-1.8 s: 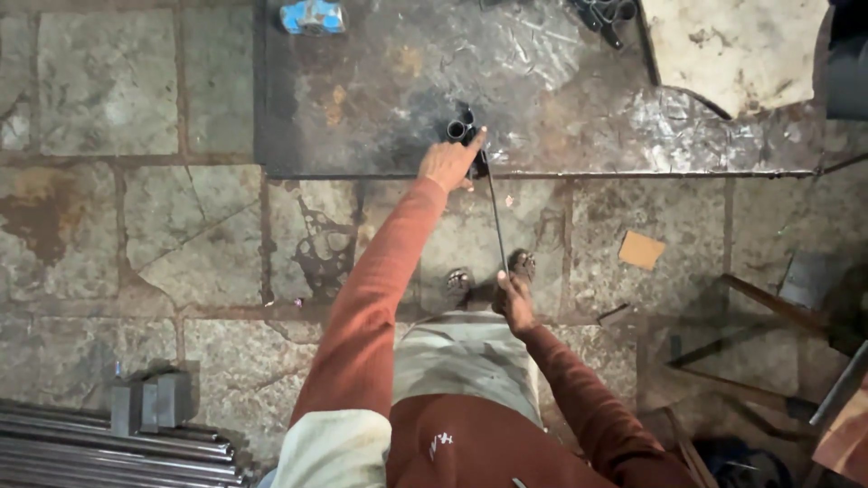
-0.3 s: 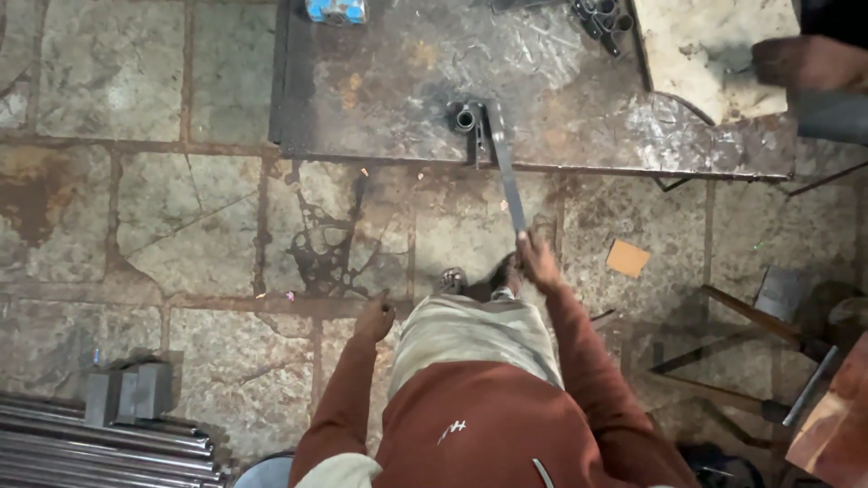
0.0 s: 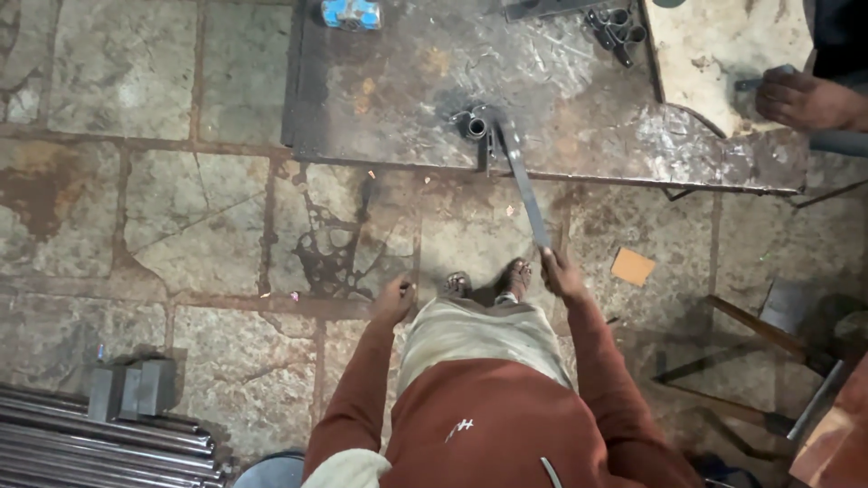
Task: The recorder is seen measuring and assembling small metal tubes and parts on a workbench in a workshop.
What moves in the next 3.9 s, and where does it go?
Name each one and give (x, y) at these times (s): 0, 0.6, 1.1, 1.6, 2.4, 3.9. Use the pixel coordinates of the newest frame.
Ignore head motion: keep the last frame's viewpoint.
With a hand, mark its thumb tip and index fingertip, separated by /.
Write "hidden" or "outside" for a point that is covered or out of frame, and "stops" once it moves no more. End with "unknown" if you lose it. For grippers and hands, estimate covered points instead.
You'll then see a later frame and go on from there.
long flat metal bar: (523, 187) (553, 212) (586, 193) (579, 194) (549, 180) (551, 180)
left hand: (415, 286)/(411, 273) (457, 117)/(448, 93) (454, 114)/(455, 112) (457, 112)/(455, 106) (462, 117)/(459, 112) (465, 105)/(466, 99)
right hand: (546, 249)/(540, 259) (586, 267)/(584, 284) (611, 250)/(608, 263) (605, 248)/(608, 264) (578, 231)/(583, 242) (580, 235)/(585, 250)

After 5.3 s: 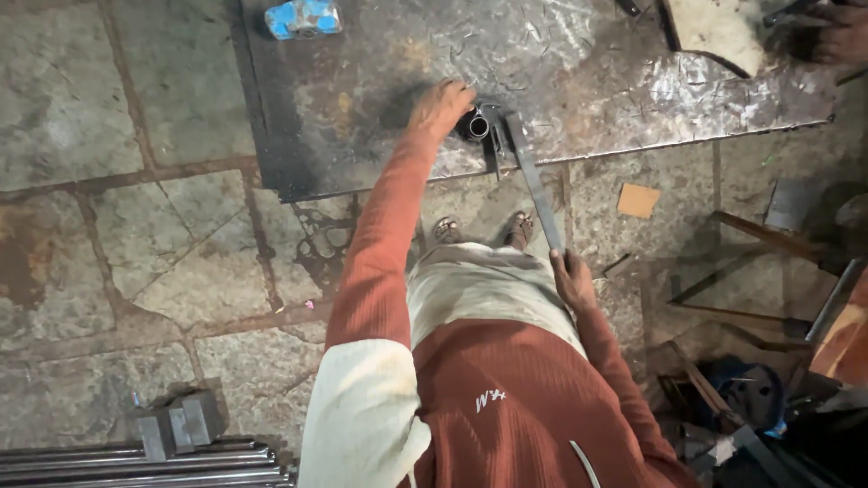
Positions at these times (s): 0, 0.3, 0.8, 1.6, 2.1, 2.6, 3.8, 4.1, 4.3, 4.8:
long flat metal bar: (534, 187) (527, 177) (532, 182) (538, 193) (534, 193) (544, 199) (537, 159) (522, 149) (524, 157) (511, 108)
small metal ring-and-rod part: (476, 114) (474, 115) (473, 111) (473, 111) (465, 69) (479, 99) hidden hidden hidden hidden
left hand: (470, 108)/(469, 97) (465, 112)/(463, 104) (465, 105)/(461, 96) (466, 106)/(465, 97) (445, 75)/(442, 74) (468, 110)/(461, 115) (404, 242)/(397, 234) (417, 238)/(407, 237) (415, 247)/(412, 248) (466, 241)/(461, 239)
right hand: (554, 251)/(555, 260) (553, 242)/(562, 257) (557, 247)/(563, 260) (562, 254)/(568, 263) (557, 255)/(562, 273) (565, 259)/(570, 269) (555, 227)/(557, 241) (546, 218)/(545, 221) (557, 235)/(558, 228) (572, 179)/(569, 176)

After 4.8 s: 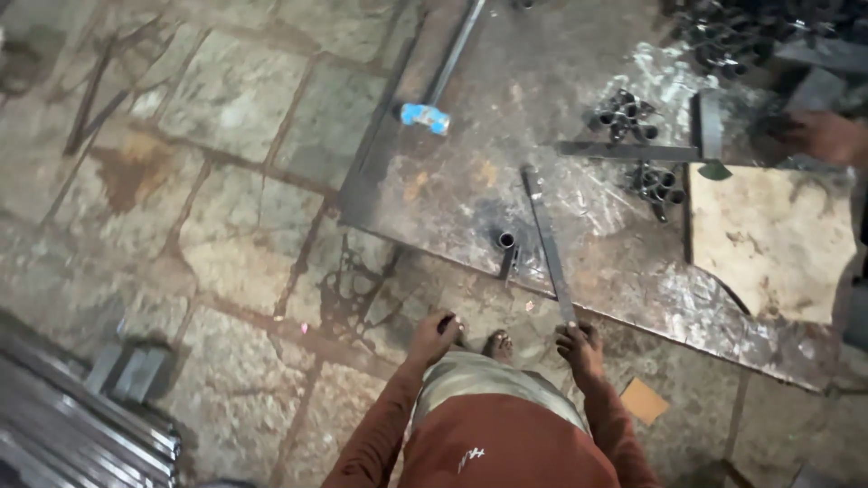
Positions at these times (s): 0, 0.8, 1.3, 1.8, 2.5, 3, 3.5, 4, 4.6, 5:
long flat metal bar: (549, 247) (567, 238) (567, 238) (567, 238) (567, 238) (567, 238) hidden hidden hidden hidden
left hand: (458, 321)/(455, 319) (388, 433)/(383, 433) (324, 404)/(330, 403) (325, 420)/(331, 419) (303, 356)/(309, 354) (251, 345)/(256, 332) (171, 282)/(181, 278) (135, 226)/(148, 223) (90, 108)/(107, 105) (98, 68)/(112, 70)
right hand: (572, 323)/(572, 321) (547, 328)/(546, 326) (497, 352)/(506, 346) unknown

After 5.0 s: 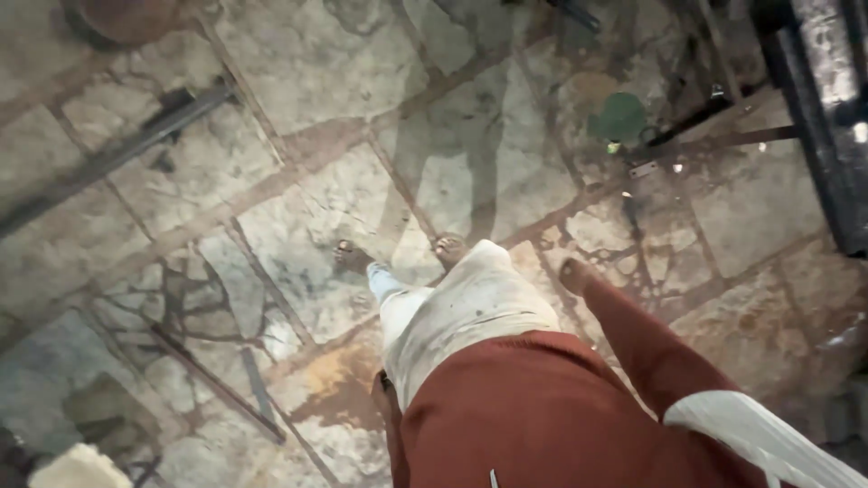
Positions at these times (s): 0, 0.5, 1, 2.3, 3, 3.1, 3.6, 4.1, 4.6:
left hand: (384, 374)/(383, 360) (261, 363)/(267, 343) (279, 357)/(286, 340) (234, 283)/(235, 266) (274, 299)/(270, 285) (279, 302)/(274, 290) (168, 327)/(178, 317) (246, 358)/(258, 354) (90, 406)/(113, 387)
right hand: (556, 270)/(556, 263) (449, 274)/(452, 261) (445, 275)/(448, 267) (397, 135)/(400, 134) (345, 97)/(352, 95) (334, 96)/(341, 95) (258, 138)/(257, 130) (120, 153)/(131, 149) outside/(7, 216)

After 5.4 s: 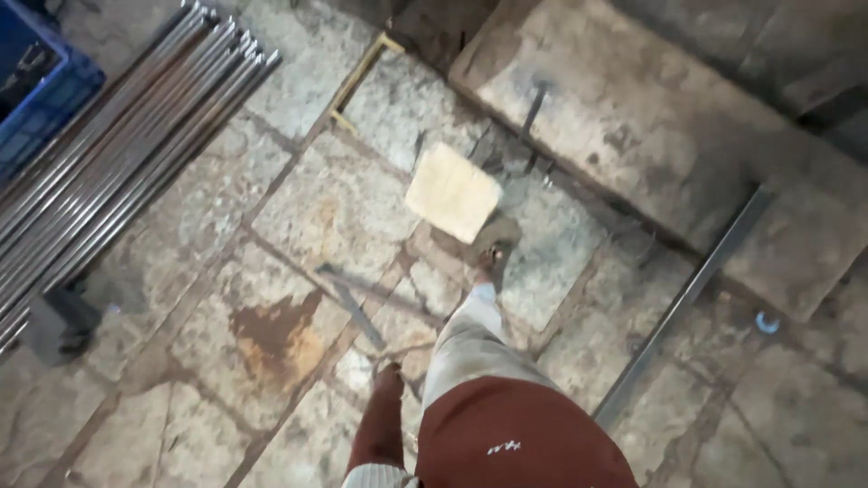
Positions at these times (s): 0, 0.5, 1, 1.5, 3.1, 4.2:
small hammer with dark handle: (534, 111) (534, 111) (534, 111) (534, 111) (541, 108) (596, 90)
left hand: (402, 367)/(403, 356) (456, 214)/(450, 204) (484, 274)/(475, 273) (517, 248)/(508, 246) unknown
right hand: (593, 424)/(594, 417) (631, 296)/(630, 298) (673, 171)/(674, 180) (629, 119)/(628, 122) (530, 120)/(531, 126) (631, 105)/(647, 122)

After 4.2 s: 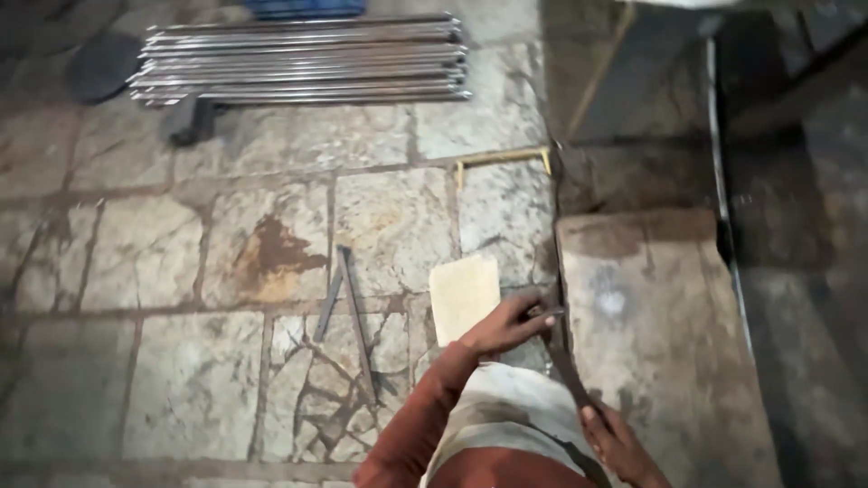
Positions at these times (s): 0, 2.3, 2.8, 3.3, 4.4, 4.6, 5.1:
small hammer with dark handle: (567, 369) outside outside outside outside outside outside
left hand: (553, 322)/(552, 315) outside outside outside outside outside outside

